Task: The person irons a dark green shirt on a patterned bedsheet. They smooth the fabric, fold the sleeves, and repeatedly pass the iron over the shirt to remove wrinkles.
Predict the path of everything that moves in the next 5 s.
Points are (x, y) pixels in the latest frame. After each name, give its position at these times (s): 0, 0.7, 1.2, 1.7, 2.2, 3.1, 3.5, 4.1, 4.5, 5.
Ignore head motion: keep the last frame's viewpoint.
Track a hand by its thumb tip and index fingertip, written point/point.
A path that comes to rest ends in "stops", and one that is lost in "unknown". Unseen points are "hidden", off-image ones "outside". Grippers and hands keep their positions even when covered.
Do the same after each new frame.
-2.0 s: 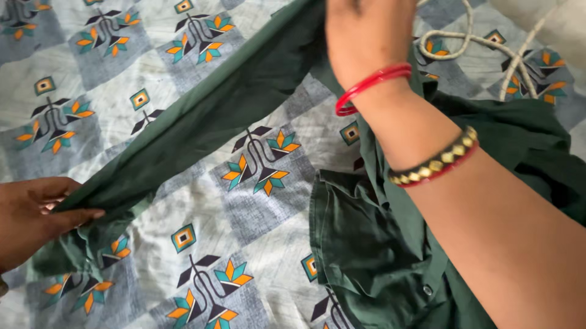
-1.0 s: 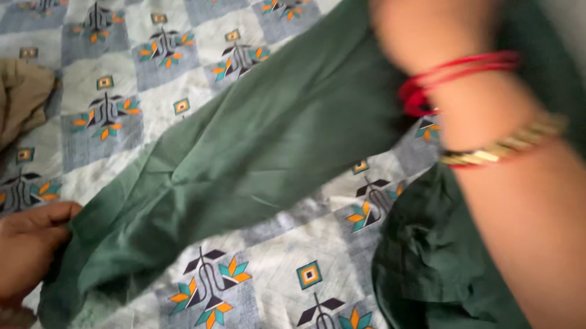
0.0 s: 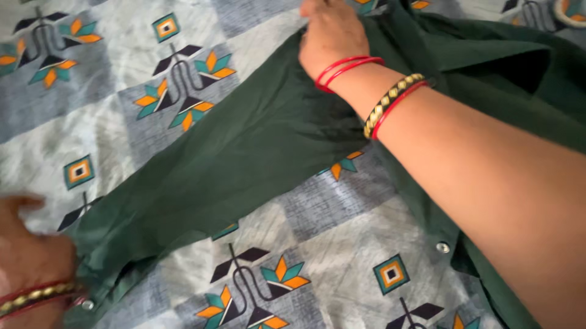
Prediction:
dark green shirt: (339, 128) (509, 139) (490, 110) (467, 106) (462, 96) (480, 83) (474, 88) (481, 101) (483, 65) (427, 118)
left hand: (34, 228)/(38, 203) (299, 42)/(293, 18) (292, 31)/(285, 28) (277, 38)/(271, 38) (272, 38)/(274, 38) (280, 43)/(285, 54) (290, 21)/(279, 27) (318, 18)/(309, 12) (312, 4)/outside (269, 131)/(253, 79)
right hand: (307, 27)/(304, 8) (438, 119)/(431, 96) (406, 82)/(402, 52) (386, 135)/(379, 124) (398, 153)/(403, 141) (397, 100)/(401, 93) (402, 115)/(403, 109) (409, 136)/(410, 131) (417, 133)/(422, 126) (265, 119)/(268, 71)

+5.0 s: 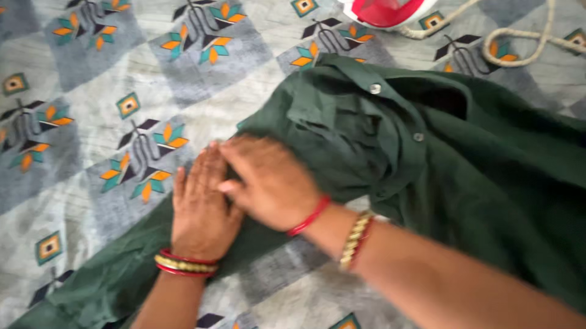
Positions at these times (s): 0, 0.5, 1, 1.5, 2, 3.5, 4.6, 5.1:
dark green shirt: (375, 169) (370, 172) (368, 177) (337, 161) (280, 173) (246, 186) (232, 197) (293, 170)
left hand: (238, 190)/(219, 148) (255, 203)/(226, 162) (229, 213)/(215, 186) (59, 325)/outside (43, 314)/(28, 320) outside (44, 327)/(31, 316) (170, 257)/(155, 225)
right hand: (228, 184)/(228, 143) (283, 149)/(275, 127) (311, 155)/(288, 130) (108, 324)/(99, 315) (120, 325)/(112, 317) (73, 271)/(72, 257) (113, 307)/(97, 260) (172, 259)/(158, 228)

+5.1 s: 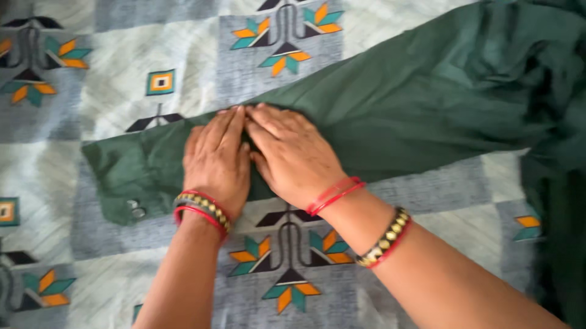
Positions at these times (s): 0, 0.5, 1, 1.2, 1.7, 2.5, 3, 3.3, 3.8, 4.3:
dark green shirt: (421, 110) (517, 111) (557, 134) (540, 138) (541, 145) (520, 134) (521, 125) (521, 119) (581, 95) outside
left hand: (245, 150)/(240, 112) (320, 108)/(318, 74) (362, 100)/(373, 57) (368, 97)/(365, 55) (389, 101)/(377, 56) (407, 193)/(410, 154) (487, 166)/(497, 154) (458, 175)/(477, 163) (479, 174)/(507, 150) (438, 96)/(459, 51)
right hand: (253, 152)/(249, 115) (352, 102)/(347, 61) (438, 76)/(448, 39) (406, 79)/(421, 30) (402, 79)/(411, 36) (506, 99)/(495, 70) (547, 133)/(546, 107) (558, 112)/(551, 95) (523, 172)/(506, 147) (473, 122)/(464, 121)

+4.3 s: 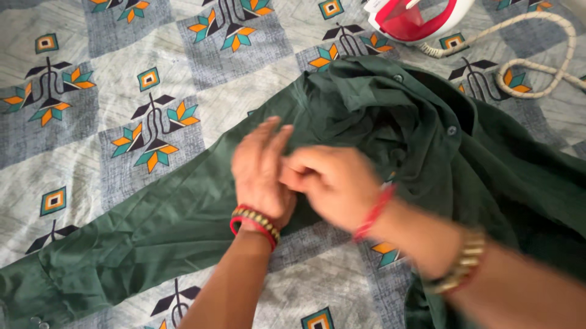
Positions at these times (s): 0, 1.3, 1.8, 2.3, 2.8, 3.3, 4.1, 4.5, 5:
dark green shirt: (389, 160) (351, 162) (359, 164) (361, 168) (351, 187) (308, 197) (323, 157) (338, 160) (356, 163)
left hand: (283, 161)/(280, 127) (334, 168)/(312, 124) (347, 179)/(339, 147) (356, 195)/(340, 136) (344, 209)/(348, 197) (265, 166)/(268, 160) (224, 159)/(218, 128) stops
right hand: (303, 180)/(295, 182) (370, 180)/(372, 161) (377, 178)/(383, 171) (383, 186)/(381, 175) (337, 168)/(342, 147) (294, 142)/(289, 133) (253, 150)/(243, 125) (243, 124)/(261, 81) (257, 141)/(276, 97)

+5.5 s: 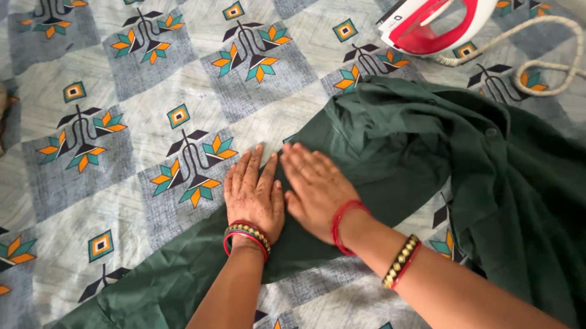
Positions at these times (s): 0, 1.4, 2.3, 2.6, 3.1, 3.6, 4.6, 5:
dark green shirt: (403, 174) (422, 157) (436, 164) (443, 163) (434, 165) (428, 173) (415, 143) (415, 136)
left hand: (276, 184)/(273, 154) (312, 101)/(305, 101) (306, 145)/(303, 113) (343, 172)/(318, 139) (373, 203)/(305, 166) (314, 191)/(289, 163) (272, 183)/(240, 154) (271, 180)/(239, 152)
right hand: (289, 194)/(286, 154) (400, 197)/(386, 190) (368, 178)/(369, 136) (347, 168)/(337, 138) (343, 153)/(329, 130) (340, 157)/(324, 136) (317, 113)/(320, 83) (324, 94)/(338, 70)

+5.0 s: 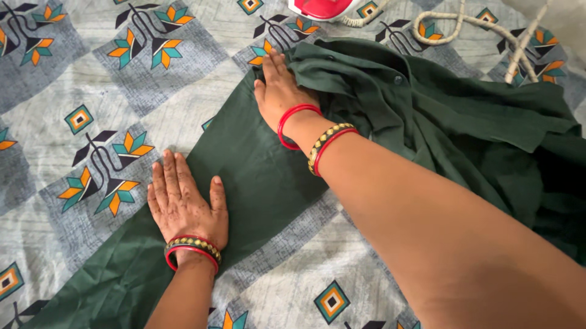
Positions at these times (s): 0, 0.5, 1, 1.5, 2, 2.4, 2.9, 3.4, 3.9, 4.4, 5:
dark green shirt: (353, 110) (371, 115) (370, 113) (355, 143) (343, 144) (308, 150) (270, 162) (224, 191) (229, 201) (221, 198) (222, 197)
left hand: (216, 178)/(175, 154) (215, 178)/(176, 155) (220, 178)/(179, 154) (222, 182)/(181, 156) (185, 231)/(150, 207) outside outside outside outside outside outside
right hand: (259, 80)/(269, 53) (274, 70)/(261, 61) (267, 67)/(269, 62) (223, 151)/(239, 101) (212, 215)/(207, 158) (191, 267)/(149, 236) (165, 313)/outside outside outside outside outside

